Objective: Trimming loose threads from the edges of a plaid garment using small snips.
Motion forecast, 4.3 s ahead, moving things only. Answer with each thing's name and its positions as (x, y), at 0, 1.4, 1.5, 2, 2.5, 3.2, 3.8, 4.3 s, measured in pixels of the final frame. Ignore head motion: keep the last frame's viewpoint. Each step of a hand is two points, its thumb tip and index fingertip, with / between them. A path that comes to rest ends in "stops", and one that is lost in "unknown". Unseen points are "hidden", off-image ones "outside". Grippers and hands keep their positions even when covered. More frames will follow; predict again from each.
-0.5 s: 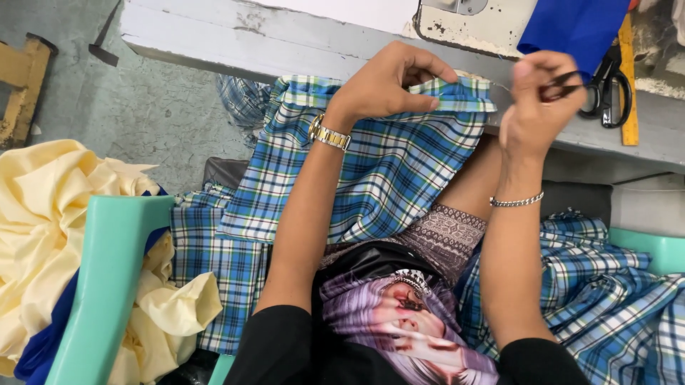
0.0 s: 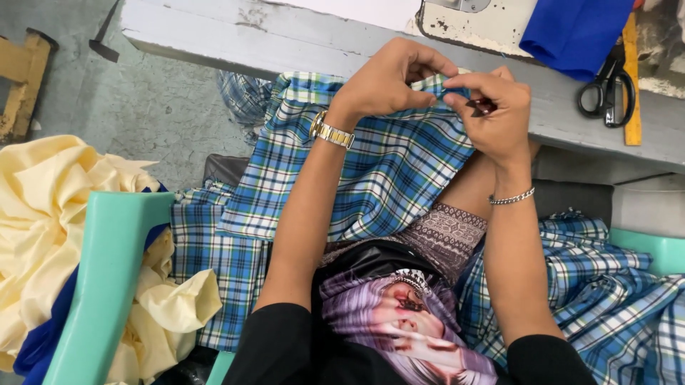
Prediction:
blue plaid garment: (364, 166) (378, 172) (380, 173) (398, 188) (440, 195) (410, 204) (400, 222) (397, 215)
small dark thread snips: (482, 106) (507, 99) (512, 103) (645, 154) outside (596, 181) hidden hidden
left hand: (441, 98)/(459, 78) (427, 98)/(449, 84) (420, 98)/(441, 87) (373, 114)/(381, 119) (446, 118)/(415, 133) (493, 130)/(451, 140) (369, 180)/(366, 177) (395, 167)/(388, 178)
right hand: (442, 94)/(446, 88) (479, 86)/(480, 102) (483, 87)/(483, 104) (580, 141)/(584, 152) (670, 228)/(663, 249) (575, 168)/(552, 148) (549, 248)/(526, 256) (596, 56)/(573, 56)

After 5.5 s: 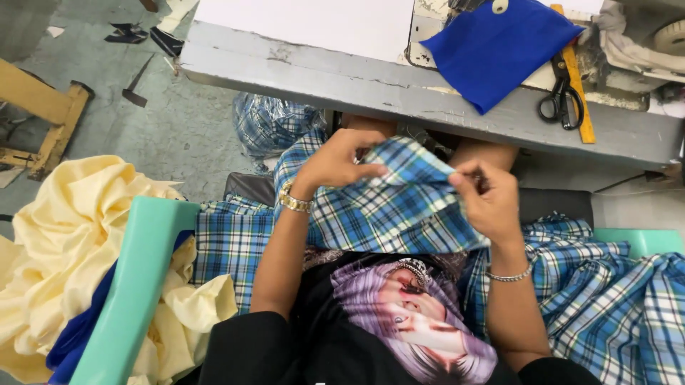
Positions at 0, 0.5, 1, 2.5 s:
blue plaid garment: (385, 203) (401, 211) (396, 227) (397, 208)
small dark thread snips: (479, 183) (539, 213) (512, 226) (515, 203)
left hand: (390, 172)/(394, 155) (367, 192)/(363, 186) (373, 230)/(375, 205) (356, 194)/(340, 172)
right hand: (447, 174)/(448, 176) (511, 199)/(510, 210) (483, 216)/(486, 223) (495, 190)/(490, 198)

